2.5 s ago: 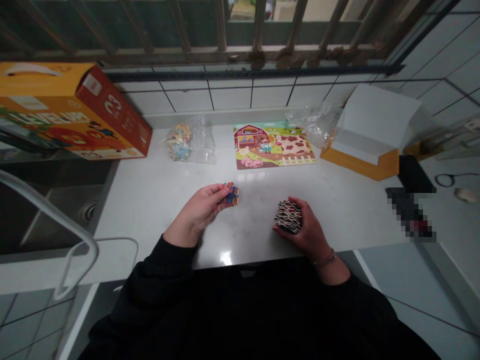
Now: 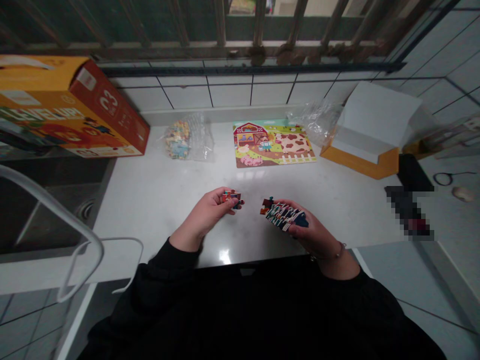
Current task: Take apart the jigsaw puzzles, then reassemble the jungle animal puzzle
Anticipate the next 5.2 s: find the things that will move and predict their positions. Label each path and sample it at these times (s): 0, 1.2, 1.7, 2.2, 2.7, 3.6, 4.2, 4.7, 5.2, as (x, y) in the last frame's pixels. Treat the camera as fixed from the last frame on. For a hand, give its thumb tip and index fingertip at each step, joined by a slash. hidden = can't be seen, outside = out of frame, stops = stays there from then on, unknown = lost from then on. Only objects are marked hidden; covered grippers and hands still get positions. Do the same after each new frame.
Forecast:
stack of dark blue puzzle pieces: (285, 216) (262, 221) (263, 222) (289, 223) (298, 218) (288, 230) (281, 216) (273, 194) (280, 192)
clear plastic bag: (316, 121) (316, 121) (316, 121) (316, 121) (314, 114) (275, 169) (246, 192) (263, 193) (273, 199)
left hand: (239, 200)/(238, 198) (264, 201)/(267, 200) (261, 201)/(262, 189) (304, 165)/(304, 158) (310, 114)/(313, 121) (259, 185)/(259, 186) (271, 212)/(275, 194) (275, 230)/(281, 203) (271, 240)/(267, 240)
right hand: (286, 228)/(274, 204) (248, 237)/(262, 193) (251, 232)/(255, 199) (272, 238)/(288, 201) (277, 231)/(296, 198) (274, 261)/(282, 202) (265, 232)/(272, 194) (261, 205)/(275, 185) (262, 196)/(288, 177)

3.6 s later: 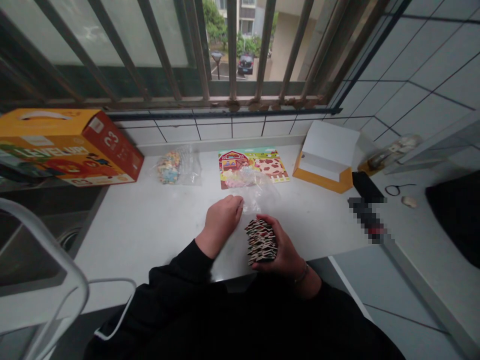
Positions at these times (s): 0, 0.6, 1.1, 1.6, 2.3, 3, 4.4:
stack of dark blue puzzle pieces: (261, 241) (259, 231) (253, 212) (258, 209) (249, 219) (240, 228) (141, 170)
clear plastic bag: (253, 190) (227, 210) (242, 211) (253, 216) (241, 220) (247, 226) (145, 165)
left hand: (241, 204)/(241, 206) (250, 227)/(254, 211) (256, 245)/(260, 219) (254, 256)/(251, 257) (234, 217)/(221, 200) (235, 257)/(242, 211) (202, 190)/(207, 175)
right hand: (251, 272)/(258, 218) (247, 248)/(252, 212) (243, 223)/(256, 204) (244, 214)/(266, 197) unknown

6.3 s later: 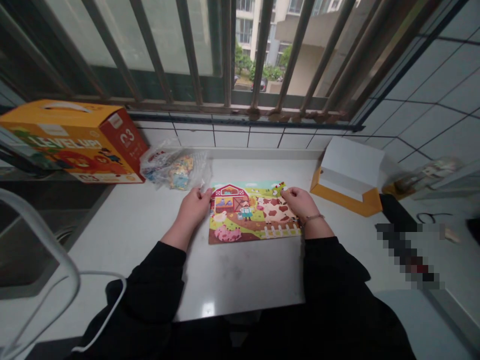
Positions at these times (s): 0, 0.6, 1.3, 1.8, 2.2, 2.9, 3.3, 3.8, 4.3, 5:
farm scene jigsaw puzzle: (253, 212) (238, 219) stops
bunch of farm puzzle pieces: (280, 190) (290, 193) (274, 199) (260, 202) (271, 187) (276, 189) (271, 188) (257, 201) stops
left hand: (211, 189)/(206, 191) (197, 184)/(194, 180) (227, 206)/(219, 199) (252, 221)/(250, 207) (248, 222)/(246, 202) (247, 222)/(247, 211) (235, 210)/(243, 209) (239, 209)/(243, 209) (233, 206)/(234, 198) (232, 206)/(236, 197)
right hand: (281, 192)/(285, 199) (285, 185)/(281, 192) (272, 200)/(277, 196) (257, 208)/(263, 196) (270, 193)/(275, 184) (273, 193)/(279, 183) (273, 188)/(278, 182) (257, 208)/(257, 195) (257, 210)/(255, 196) (255, 208)/(251, 200)

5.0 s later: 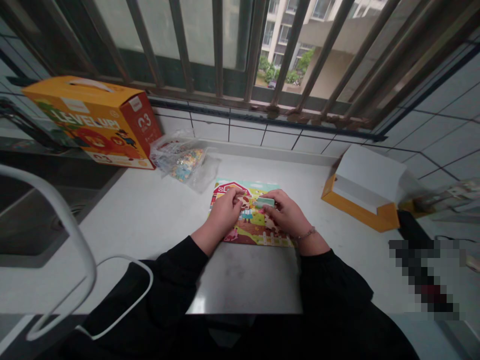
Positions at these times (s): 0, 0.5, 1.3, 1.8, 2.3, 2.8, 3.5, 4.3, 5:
bunch of farm puzzle pieces: (265, 202) (258, 204) (250, 204) (254, 203) stops
left hand: (240, 203)/(245, 194) (249, 210)/(255, 202) (243, 208)/(249, 198) (246, 208)/(251, 199) (247, 213)/(257, 203) (250, 211)/(257, 204) (247, 209)/(252, 203) (248, 211)/(255, 204) (249, 212)/(258, 206)
right hand: (264, 207)/(260, 199) (261, 210)/(262, 195) (276, 231)/(275, 220) (274, 217)/(270, 209) (266, 211)/(266, 205) (264, 211)/(267, 204) (271, 205)/(268, 204) (269, 207)/(267, 202) (276, 209)/(272, 203)

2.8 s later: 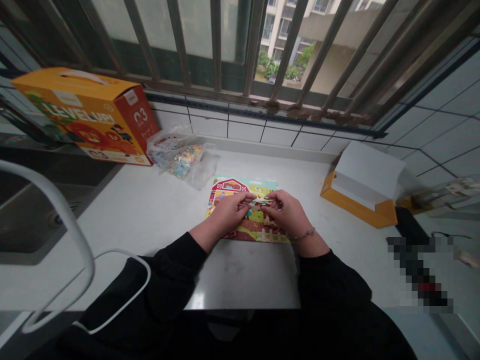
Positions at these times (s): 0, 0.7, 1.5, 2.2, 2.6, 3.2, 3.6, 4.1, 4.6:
right hand: (263, 208)/(266, 201) (270, 202)/(267, 201) (268, 204)/(266, 199) (275, 206)/(271, 200) (279, 228)/(280, 216) (275, 207)/(271, 203) (261, 207)/(263, 195) (278, 193)/(279, 189) unknown

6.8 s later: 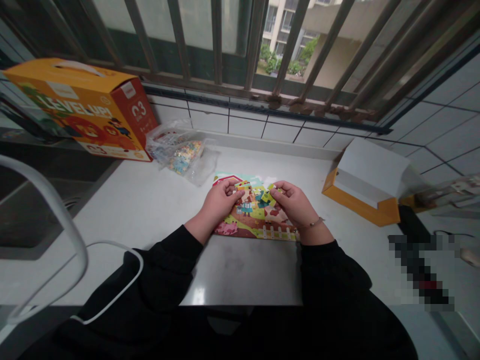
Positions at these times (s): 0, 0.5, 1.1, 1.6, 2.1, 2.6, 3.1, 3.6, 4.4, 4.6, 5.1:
bunch of farm puzzle pieces: (243, 187) (249, 191) (250, 192) (249, 192) (248, 190) (248, 192) (249, 193) (250, 194) (251, 190) (248, 192) (243, 191)
left hand: (245, 192)/(243, 184) (250, 196)/(248, 188) (247, 198)/(245, 189) (244, 198)/(244, 187) (246, 198)/(246, 188) (248, 198)/(246, 190) (247, 196)/(249, 192) (247, 201)/(252, 195) (254, 197)/(251, 190) (250, 197)/(249, 189) (240, 196)/(243, 190)
right hand: (268, 192)/(270, 192) (255, 202)/(262, 193) (259, 198)/(265, 191) (266, 206)/(269, 198) (270, 196)/(268, 198) (266, 202)/(257, 196) (259, 202)/(256, 194) (260, 199)/(256, 192) (256, 192)/(262, 196) (260, 192)/(264, 198) (258, 198)/(264, 192)

